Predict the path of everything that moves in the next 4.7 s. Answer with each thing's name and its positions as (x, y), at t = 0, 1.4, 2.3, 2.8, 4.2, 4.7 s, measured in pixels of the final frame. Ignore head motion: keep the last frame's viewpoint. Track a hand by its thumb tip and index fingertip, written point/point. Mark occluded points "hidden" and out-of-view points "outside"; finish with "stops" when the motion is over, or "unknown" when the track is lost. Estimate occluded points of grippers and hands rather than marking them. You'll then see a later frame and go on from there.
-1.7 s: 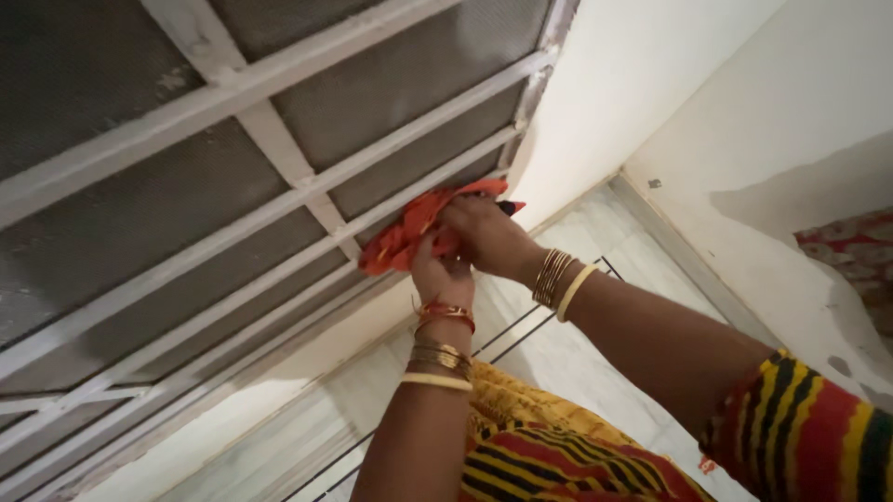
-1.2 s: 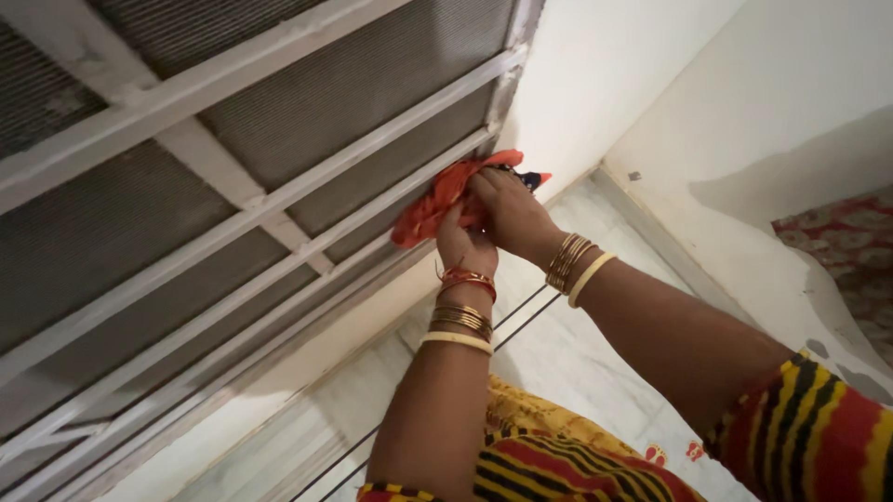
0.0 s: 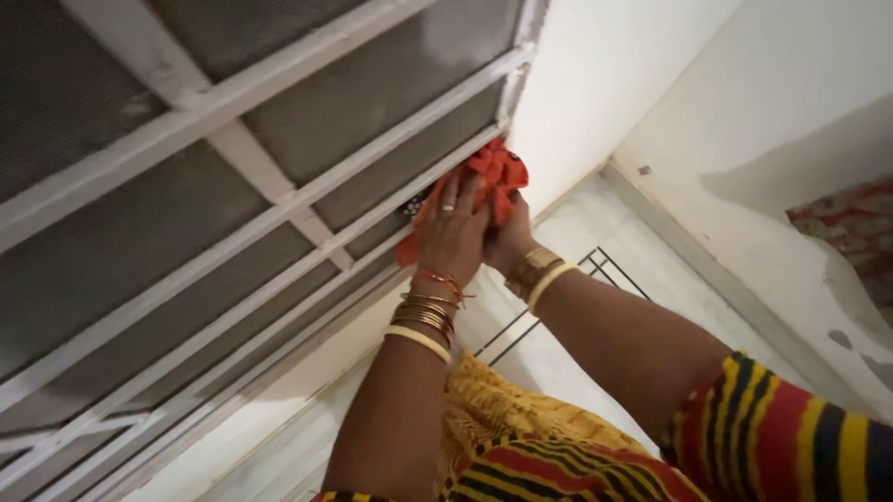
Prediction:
orange-red cleaning cloth: (480, 184) (468, 227) (466, 236) (385, 287) (320, 315) (224, 374)
left hand: (479, 222)/(491, 197) (443, 282)/(451, 260) (445, 288)/(447, 252) (378, 328)/(367, 300) (298, 366)/(285, 324) (237, 412)/(210, 385)
right hand: (500, 176)/(467, 165) (474, 222)/(448, 222) (448, 241)/(452, 225) (384, 302)/(383, 281) (312, 325)/(319, 302) (224, 383)/(223, 382)

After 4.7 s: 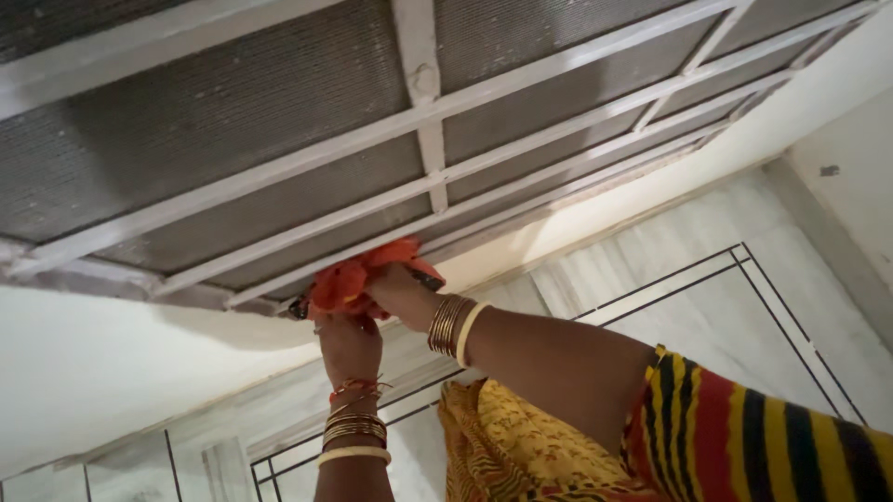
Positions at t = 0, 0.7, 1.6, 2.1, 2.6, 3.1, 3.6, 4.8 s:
orange-red cleaning cloth: (357, 279) (299, 308) (445, 255) (533, 236) (595, 225) (661, 208) (672, 213) (629, 229)
left hand: (362, 317)/(346, 285) (243, 335)/(250, 303) (416, 265)/(407, 252) (500, 251)/(491, 241) (564, 236)/(563, 228) (636, 216)/(635, 207) (648, 227)/(636, 210) (625, 252)/(604, 226)
right hand: (356, 287)/(354, 286) (295, 346)/(281, 336) (434, 294)/(422, 285) (524, 282)/(500, 269) (592, 269)/(563, 258) (650, 257)/(625, 236) (641, 244)/(640, 219) (604, 245)/(616, 221)

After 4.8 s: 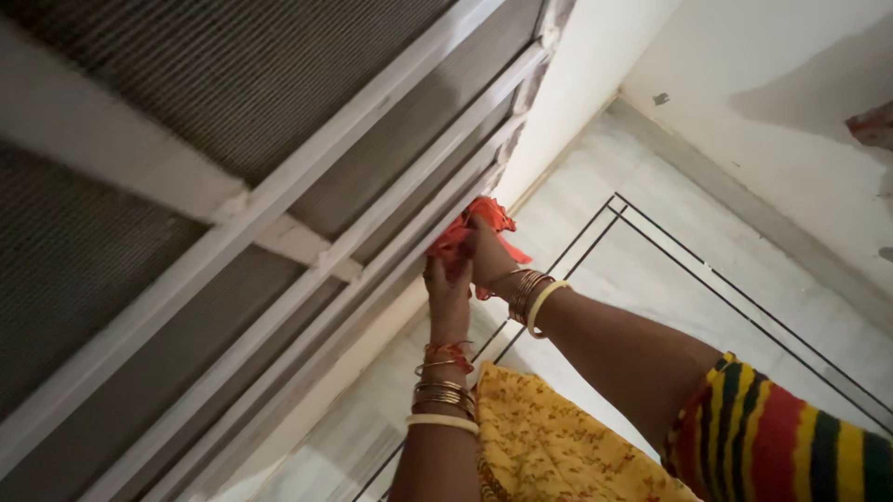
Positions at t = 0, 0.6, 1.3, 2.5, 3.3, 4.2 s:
orange-red cleaning cloth: (467, 231) (405, 265) (377, 284) (206, 449) (235, 410) (229, 436)
left hand: (469, 256)/(446, 235) (379, 293)/(356, 275) (355, 311)/(339, 302) (180, 474)/(162, 458) (192, 458)/(161, 463) (158, 458)/(135, 460)
right hand: (448, 256)/(455, 227) (375, 313)/(363, 296) (354, 341)/(347, 317) (207, 486)/(211, 477) (232, 468)/(216, 461) (230, 457)/(193, 453)

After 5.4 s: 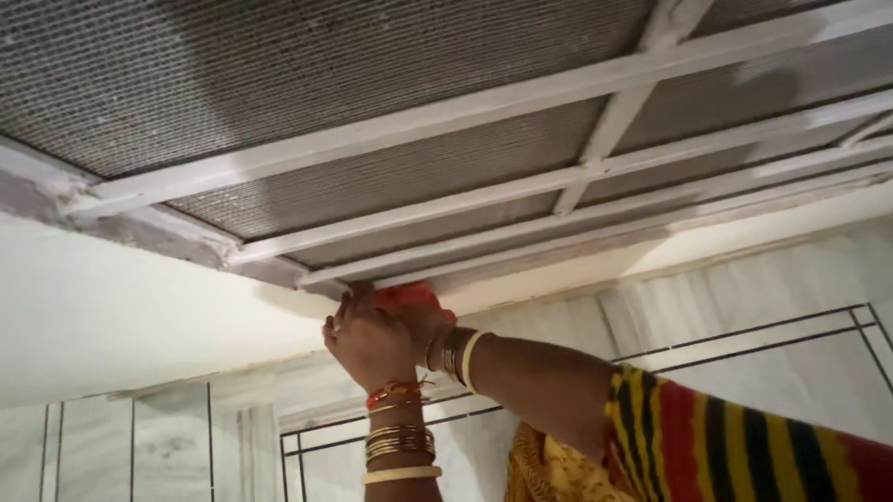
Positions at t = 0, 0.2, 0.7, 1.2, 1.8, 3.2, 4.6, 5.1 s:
orange-red cleaning cloth: (407, 298) (416, 297) (540, 296) (376, 296) (375, 338) (393, 315) (572, 287) (644, 276)
left hand: (378, 309)/(371, 284) (377, 305)/(368, 283) (374, 322)/(366, 285) (365, 335)/(376, 318) (351, 351)/(367, 327) (360, 373)/(371, 360) (542, 279)/(541, 271) (601, 273)/(594, 266)
right hand: (375, 331)/(364, 309) (387, 330)/(368, 313) (537, 323)/(527, 317) (382, 339)/(343, 312) (364, 356)/(341, 344) (414, 332)/(400, 321) (575, 300)/(570, 286) (642, 294)/(649, 277)

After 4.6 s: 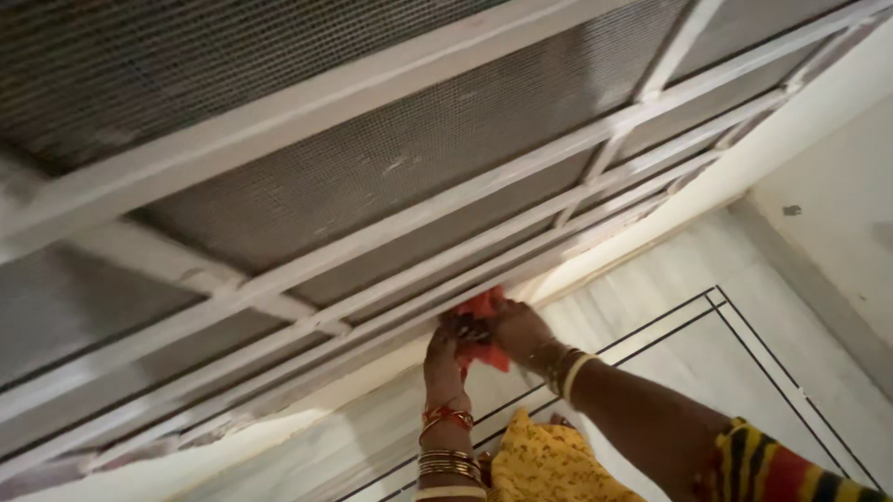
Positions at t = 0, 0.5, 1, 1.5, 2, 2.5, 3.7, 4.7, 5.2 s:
orange-red cleaning cloth: (477, 326) (538, 299) (560, 291) (522, 315) (539, 311) (560, 303) (571, 277) (477, 300) (424, 320)
left hand: (446, 327)/(446, 317) (495, 310)/(491, 302) (453, 310)/(460, 303) (500, 283)/(514, 294) (503, 283)/(512, 297) (499, 282)/(504, 306) (505, 265)/(506, 289) (420, 303)/(403, 306) (443, 336)/(454, 332)
right hand: (482, 338)/(476, 324) (540, 316)/(544, 299) (573, 283)/(574, 274) (528, 315)/(526, 305) (527, 310)/(531, 299) (545, 295)/(561, 283) (528, 289)/(529, 278) (528, 255)/(518, 250) (434, 313)/(425, 302)

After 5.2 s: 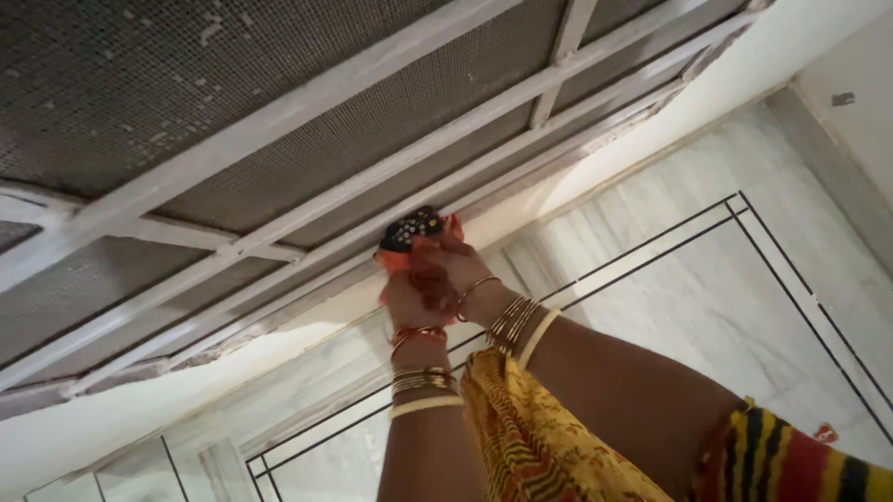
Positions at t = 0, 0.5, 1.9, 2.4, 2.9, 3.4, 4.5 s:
orange-red cleaning cloth: (421, 251) (509, 219) (367, 290) (284, 336) (251, 339) (302, 317) (430, 272)
left hand: (443, 267)/(454, 262) (451, 252)/(454, 250) (337, 282)/(339, 274) (259, 335)/(272, 314) (247, 331)/(262, 311) (307, 302)/(317, 290) (433, 252)/(439, 236)
right hand: (430, 243)/(421, 233) (484, 198)/(469, 211) (404, 299)/(376, 261) (343, 334)/(287, 309) (306, 354)/(264, 340) (357, 337)/(323, 318) (467, 301)/(440, 262)

